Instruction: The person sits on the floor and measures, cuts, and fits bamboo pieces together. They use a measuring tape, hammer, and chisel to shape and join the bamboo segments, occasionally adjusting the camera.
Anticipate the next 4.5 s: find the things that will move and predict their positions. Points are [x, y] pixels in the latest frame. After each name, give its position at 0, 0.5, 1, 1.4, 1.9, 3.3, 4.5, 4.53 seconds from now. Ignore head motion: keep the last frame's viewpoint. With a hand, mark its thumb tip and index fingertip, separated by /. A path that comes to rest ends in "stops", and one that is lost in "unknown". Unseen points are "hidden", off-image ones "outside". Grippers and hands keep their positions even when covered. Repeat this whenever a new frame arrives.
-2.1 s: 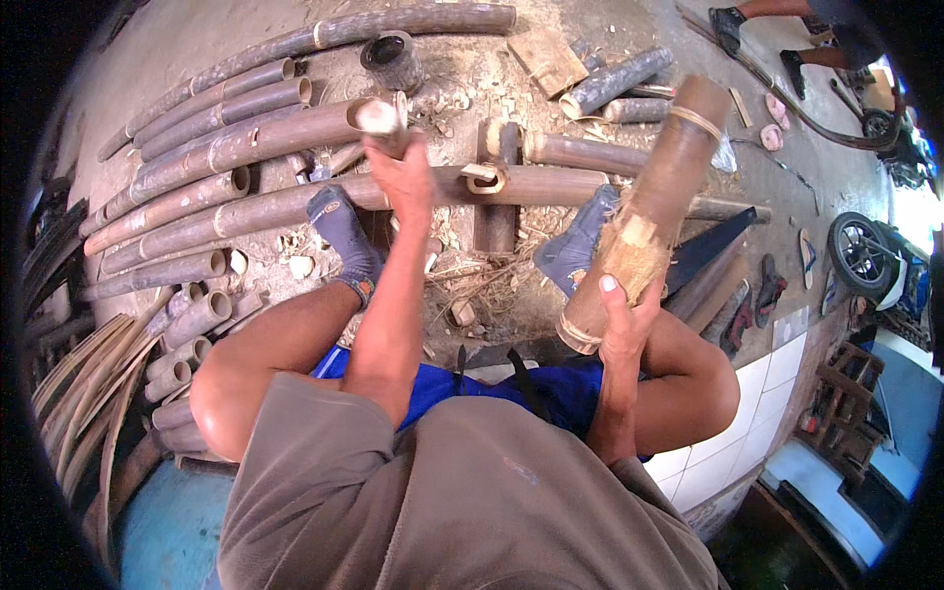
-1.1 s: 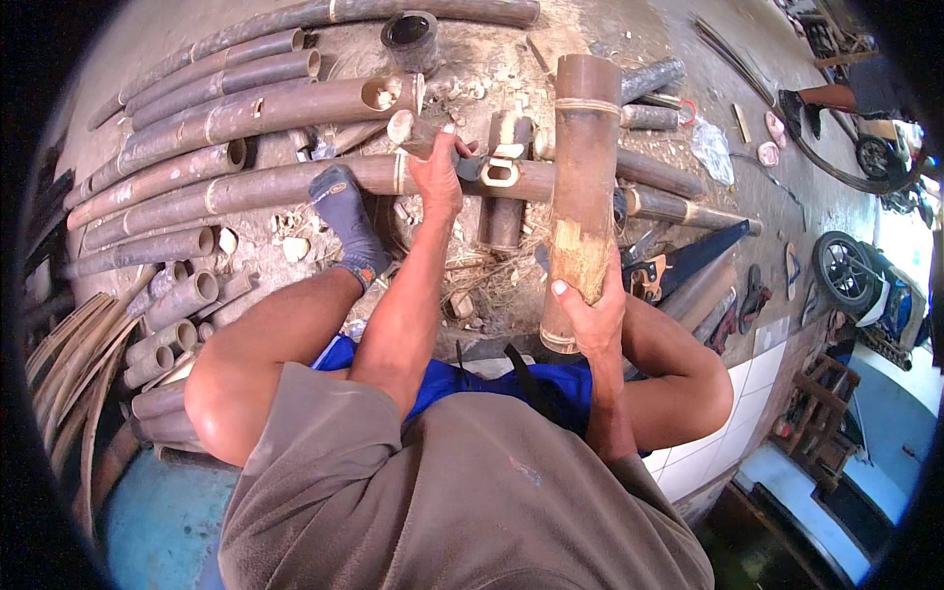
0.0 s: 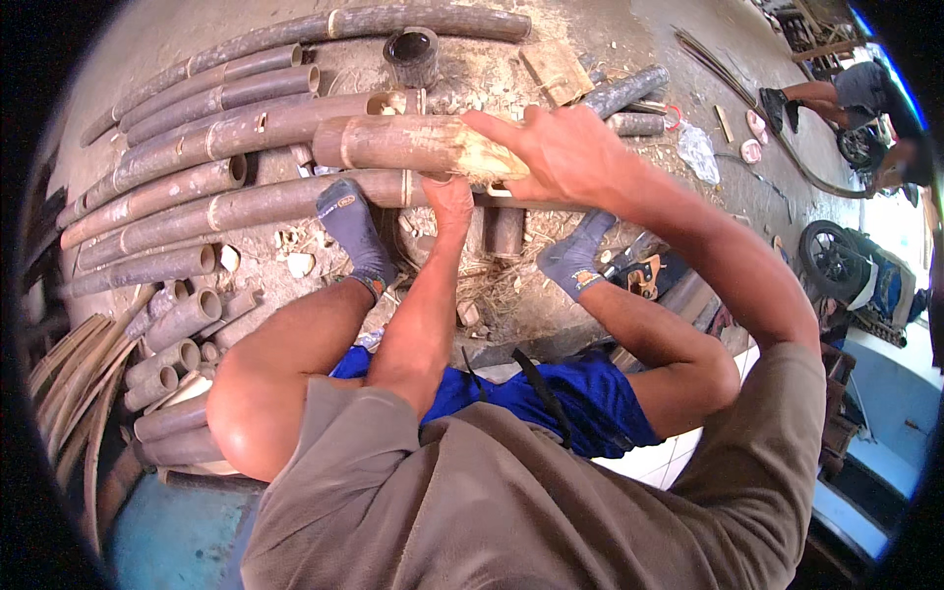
thick bamboo mallet with frayed middle: [450, 147] [368, 82] [458, 147] [723, 187] [727, 238] [627, 225] [686, 246] [686, 243]
wooden-handled chisel: [454, 187] [452, 182] [461, 185] [608, 202] [565, 181] [430, 58] [574, 195] [574, 193]
left hand: [463, 156]/[455, 146] [459, 154]/[456, 147] [469, 165]/[460, 157] [626, 213]/[617, 185] [583, 193]/[572, 166] [464, 42]/[438, 39] [593, 206]/[578, 181] [592, 205]/[577, 179]
right hand: [521, 190]/[471, 112] [435, 133]/[374, 31] [516, 181]/[467, 121] [680, 250]/[732, 200] [686, 277]/[708, 267] [614, 255]/[625, 239] [658, 300]/[684, 273] [661, 298]/[687, 271]

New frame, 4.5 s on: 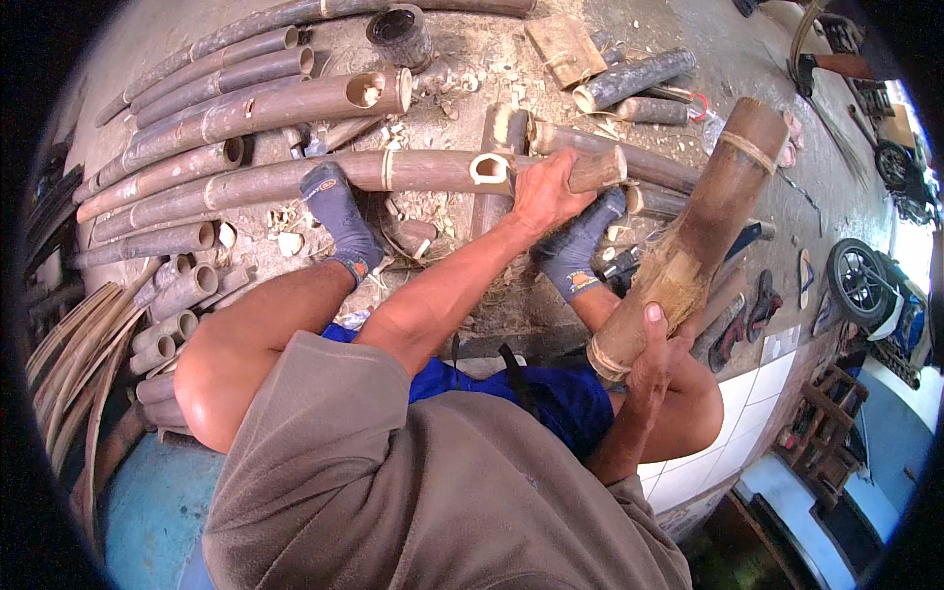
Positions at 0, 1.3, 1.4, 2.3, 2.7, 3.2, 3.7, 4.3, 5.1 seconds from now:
thick bamboo mallet with frayed middle: [690, 246] [755, 264] [612, 230] [497, 172] [355, 145] [246, 120] [352, 168] [416, 98] [614, 239]
wooden-handled chisel: [572, 178] [571, 181] [552, 178] [413, 155] [418, 170] [410, 168] [426, 183] [476, 179] [552, 184]
left hand: [592, 193]/[576, 164] [580, 195]/[569, 172] [570, 196]/[560, 173] [438, 133]/[438, 143] [441, 143]/[444, 144] [441, 150]/[444, 157] [435, 152]/[441, 159] [508, 167]/[497, 162] [580, 199]/[559, 177]
right hand: [651, 308]/[692, 278] [699, 265]/[699, 247] [632, 256]/[642, 239] [519, 227]/[570, 141] [466, 178]/[404, 92] [368, 157]/[296, 58] [400, 175]/[353, 103] [522, 191]/[539, 60] [611, 277]/[643, 249]

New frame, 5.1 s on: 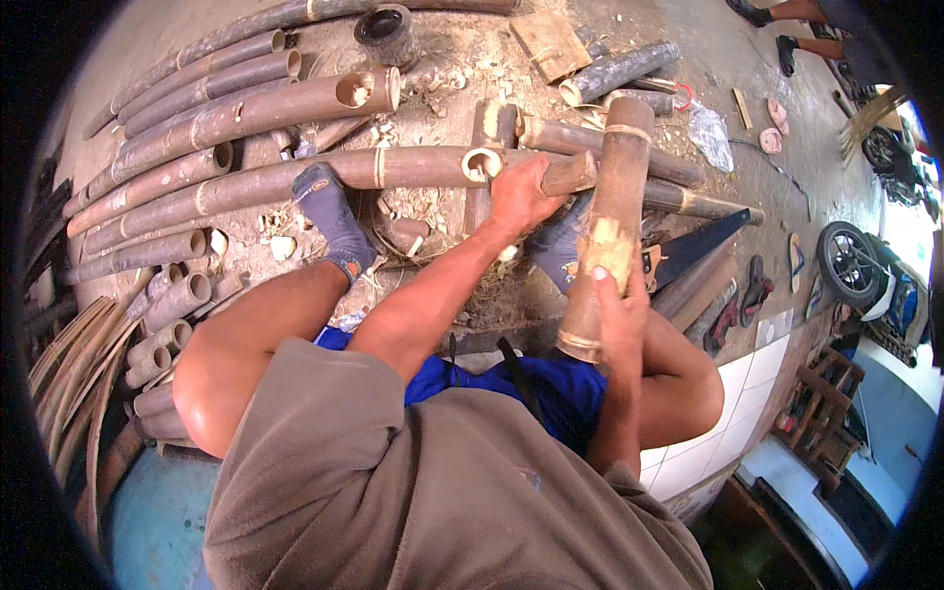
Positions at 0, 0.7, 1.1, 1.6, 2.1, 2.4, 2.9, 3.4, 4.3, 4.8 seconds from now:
thick bamboo mallet with frayed middle: [608, 232] [586, 275] [481, 314] [493, 316] stops
wooden-handled chisel: [543, 180] [478, 140] [448, 184] [459, 270] stops
left hand: [570, 195]/[549, 174] [513, 142]/[489, 125] [468, 194]/[443, 179] [470, 194]/[451, 149] [422, 178]/[433, 143] [429, 187]/[433, 146] [435, 199]/[424, 148] [390, 147]/[382, 115] [238, 348]/[244, 328] [342, 408]/[329, 403]
right hand: [605, 270]/[635, 241] [577, 310]/[607, 267] [502, 346]/[512, 293] [519, 321]/[532, 284] [514, 310]/[526, 274] [510, 305]/[522, 268] [507, 308]/[522, 267] [513, 336]/[536, 292] [555, 435]/[570, 437] [619, 444]/[616, 457]

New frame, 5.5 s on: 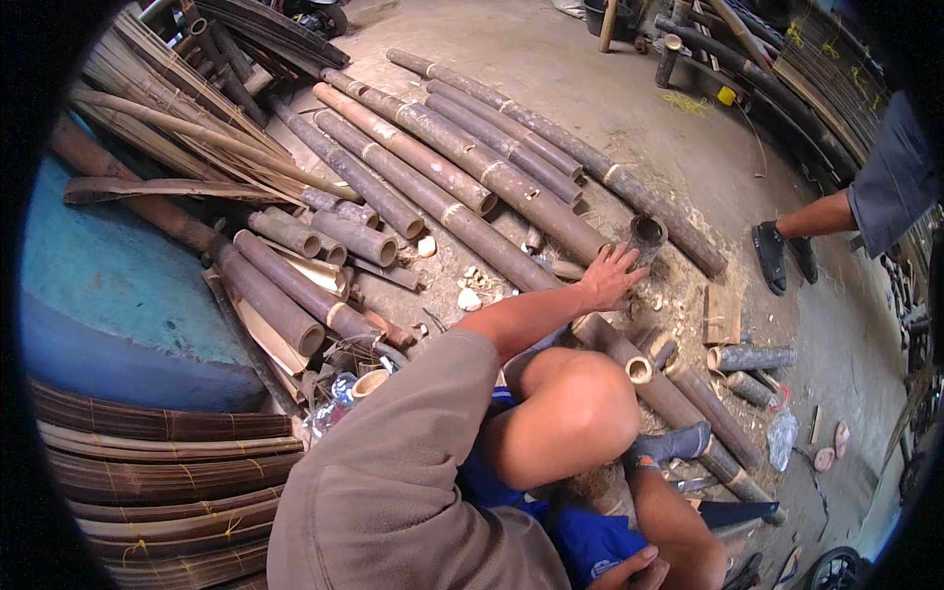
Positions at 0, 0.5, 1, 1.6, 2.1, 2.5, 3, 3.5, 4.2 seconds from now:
wooden-handled chisel: [571, 421] [571, 421] [571, 421] [571, 421] [571, 421] [556, 414] [585, 435] [621, 415] [629, 411]
long bamboo pole with carved hole: [546, 286] [546, 286] [546, 286] [546, 286] [546, 286] [546, 286] [570, 312] [573, 313] [578, 316]
left hand: [624, 306]/[644, 269] [620, 299]/[631, 262] [567, 268]/[559, 258] [564, 289]/[555, 268] [569, 287]/[556, 269] [603, 328]/[614, 306] [592, 366]/[617, 335] [598, 377]/[623, 342] [630, 391]/[623, 353]
right hand: [649, 546]/[639, 557] [660, 529]/[644, 545] [658, 542]/[647, 551] [646, 538]/[638, 548] [639, 507]/[638, 512] [554, 425]/[574, 419] [574, 448]/[579, 448] [614, 405]/[624, 401] [612, 413]/[618, 410]

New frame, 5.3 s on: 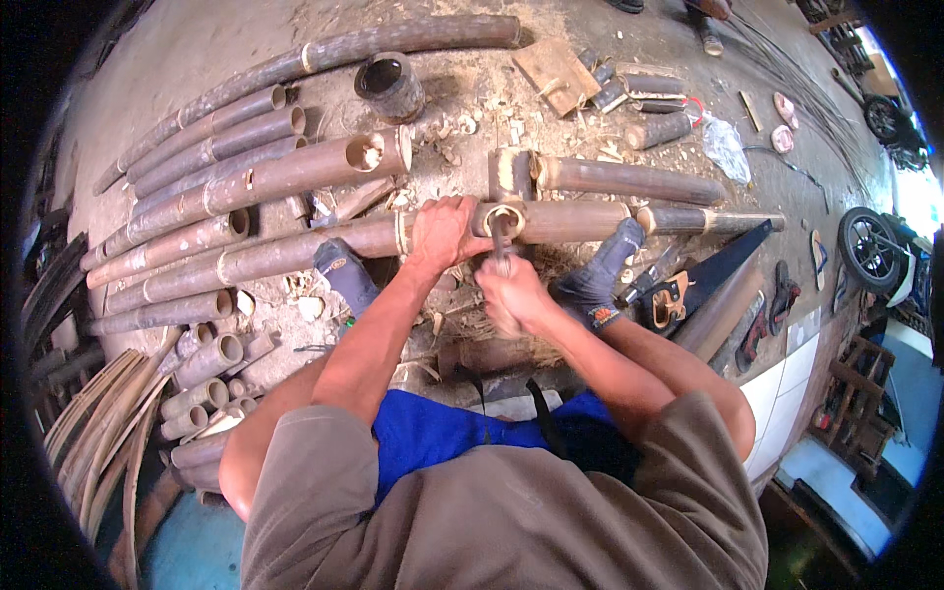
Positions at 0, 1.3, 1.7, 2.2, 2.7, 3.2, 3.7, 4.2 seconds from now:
wooden-handled chisel: [501, 268] [503, 274] [551, 243] [509, 266] [459, 249] [557, 140] [468, 173] [566, 215]
left hand: [485, 243]/[466, 207] [507, 249]/[484, 204] [526, 234]/[487, 207] [487, 256]/[461, 210] [461, 228]/[454, 210] [557, 111]/[553, 157] [426, 163]/[477, 165] [578, 180]/[556, 219]
right hand: [480, 263]/[481, 262] [483, 269]/[492, 270] [539, 261]/[542, 255] [497, 275]/[508, 269] [471, 205]/[467, 217] [589, 117]/[574, 107] [407, 156]/[416, 151] [586, 165]/[594, 160]

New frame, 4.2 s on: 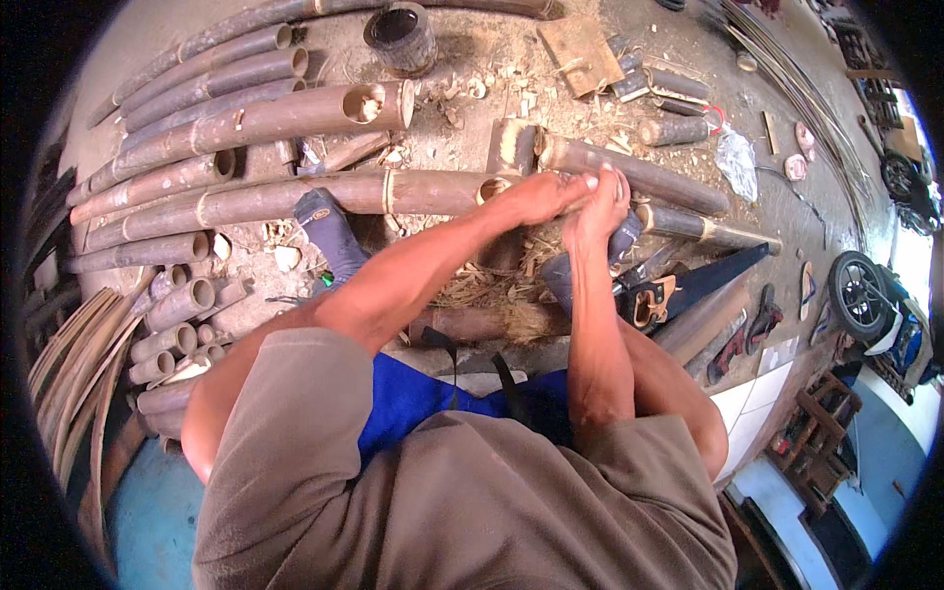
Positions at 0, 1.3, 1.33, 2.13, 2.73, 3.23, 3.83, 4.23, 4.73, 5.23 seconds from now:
wooden-handled chisel: [568, 199] [480, 149] [503, 147] [563, 200] [483, 139] [532, 134] [522, 143] [562, 193] [512, 144] [492, 152]
left hand: [587, 166]/[555, 200] [449, 163]/[467, 156] [480, 139]/[486, 152] [582, 169]/[569, 191] [456, 123]/[486, 154] [513, 100]/[524, 147] [502, 103]/[531, 147] [586, 162]/[568, 198] [509, 115]/[502, 163] [462, 121]/[504, 142]
right hand: [598, 152]/[607, 148] [425, 131]/[424, 124] [462, 104]/[462, 98] [598, 155]/[608, 154] [458, 101]/[465, 86] [498, 72]/[503, 64] [481, 91]/[481, 86] [589, 139]/[598, 132] [499, 87]/[502, 80] [435, 106]/[445, 87]

